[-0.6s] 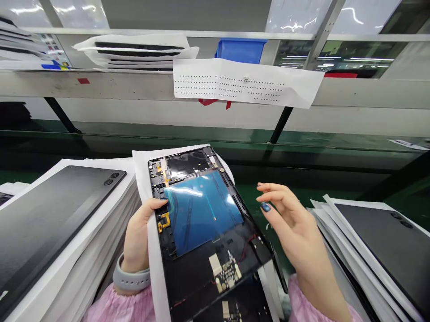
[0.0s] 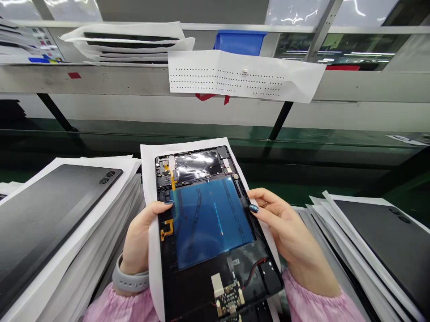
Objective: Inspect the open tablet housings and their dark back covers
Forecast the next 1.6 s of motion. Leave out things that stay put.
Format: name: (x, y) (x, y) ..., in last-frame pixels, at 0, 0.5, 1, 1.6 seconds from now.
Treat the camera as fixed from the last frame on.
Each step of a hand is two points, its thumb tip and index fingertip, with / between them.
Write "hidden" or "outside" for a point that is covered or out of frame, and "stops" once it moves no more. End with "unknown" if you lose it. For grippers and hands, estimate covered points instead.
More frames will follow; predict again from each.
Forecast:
open black tablet housing with blue panel: (212, 228) (219, 231) (225, 234) (256, 237)
white foam sheet: (202, 228) (216, 229) (223, 230) (254, 233)
left hand: (174, 204)/(177, 203) (185, 204)/(196, 203) (179, 212)/(190, 211) (196, 222)/(202, 191)
right hand: (249, 205)/(246, 197) (248, 201)/(240, 199) (258, 202)/(244, 206) (275, 211)/(269, 190)

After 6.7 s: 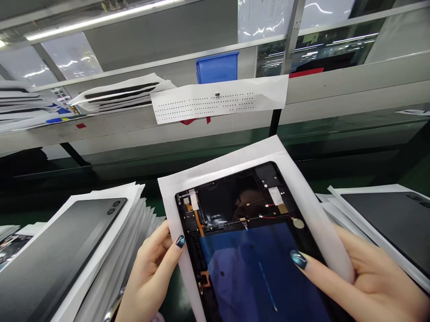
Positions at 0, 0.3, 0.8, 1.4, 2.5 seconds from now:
open black tablet housing with blue panel: hidden hidden (239, 284) (234, 270) (229, 252)
white foam sheet: (254, 255) (250, 257) (242, 281) stops
left hand: (183, 236)/(190, 216) (181, 236)/(187, 213) (198, 246)/(198, 236) (202, 247)/(197, 233) (205, 257)/(201, 273)

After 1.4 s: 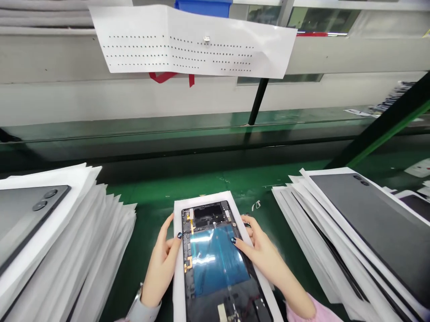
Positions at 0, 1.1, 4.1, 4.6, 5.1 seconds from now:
open black tablet housing with blue panel: (218, 264) (211, 239) hidden hidden (230, 282)
open black tablet housing with blue panel: (376, 228) (376, 228) hidden hidden (193, 229)
white foam sheet: (373, 230) (373, 230) hidden hidden (201, 237)
left hand: (180, 234)/(174, 219) (183, 243)/(179, 258) unknown
right hand: (234, 239)/(234, 221) (255, 229)/(242, 221) unknown

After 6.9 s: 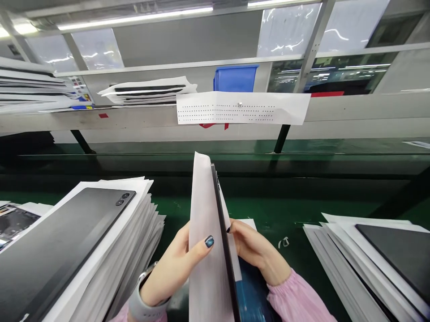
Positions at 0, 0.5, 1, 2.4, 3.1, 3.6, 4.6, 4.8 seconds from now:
open black tablet housing with blue panel: (225, 246) (222, 242) (222, 225) (228, 263) (204, 237) (223, 227) (243, 225) (246, 221)
white foam sheet: (205, 241) (204, 228) (223, 221) (240, 255) (220, 277) (219, 272) (239, 279) (238, 272)
left hand: (214, 233)/(220, 220) (222, 272)/(227, 226) (210, 230)/(210, 234) unknown
right hand: (227, 234)/(224, 230) (232, 231)/(230, 227) (255, 215)/(257, 214) (320, 302)/outside (280, 247)/(256, 254) (243, 230)/(232, 246) (258, 220)/(245, 229) (259, 217)/(246, 226)

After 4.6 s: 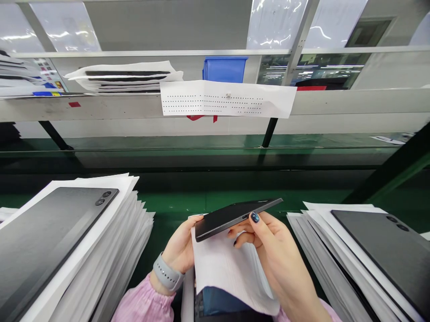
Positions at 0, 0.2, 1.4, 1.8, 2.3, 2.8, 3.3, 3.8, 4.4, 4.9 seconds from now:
open black tablet housing with blue panel: (232, 217) (234, 214) (225, 211) (222, 199) (192, 224) (183, 229) (193, 229) (197, 234) (197, 236) (215, 244)
white foam sheet: (228, 268) (228, 262) (224, 254) (215, 258) (189, 261) (166, 259) (179, 240) (188, 240) (194, 240) (213, 243)
left hand: (207, 217)/(217, 218) (205, 217)/(219, 215) (198, 211)/(208, 204) (179, 202)/(194, 198) (161, 193)/(188, 188) (147, 198)/(173, 189) (150, 199)/(176, 185) (157, 204)/(179, 194) (159, 203)/(182, 185) (174, 207)/(199, 204)
right hand: (245, 212)/(233, 221) (246, 209)/(235, 218) (249, 202)/(234, 209) (246, 202)/(245, 193) (233, 239)/(201, 248) (229, 257)/(206, 269) (234, 221)/(233, 227) (218, 215)/(224, 234) (227, 216)/(238, 201) (236, 215)/(232, 202)

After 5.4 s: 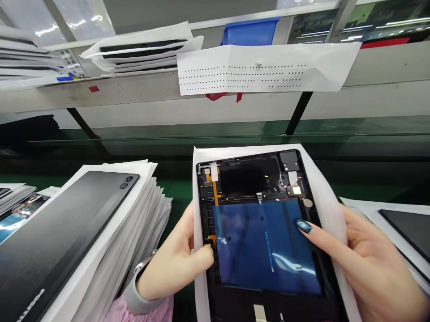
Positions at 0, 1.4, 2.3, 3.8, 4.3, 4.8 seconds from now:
open black tablet housing with blue panel: (265, 243) (289, 251) (287, 252) (295, 262) (299, 265) (266, 256)
white foam sheet: (265, 240) (289, 244) (287, 245) (297, 253) (303, 257) (268, 252)
left hand: (218, 244)/(221, 195) (226, 240)/(221, 204) (231, 243)/(222, 205) (229, 248)/(225, 204) (218, 229)/(229, 205) (213, 219)/(211, 201)
right hand: (295, 223)/(290, 195) (319, 224)/(309, 199) (317, 236)/(310, 206) unknown

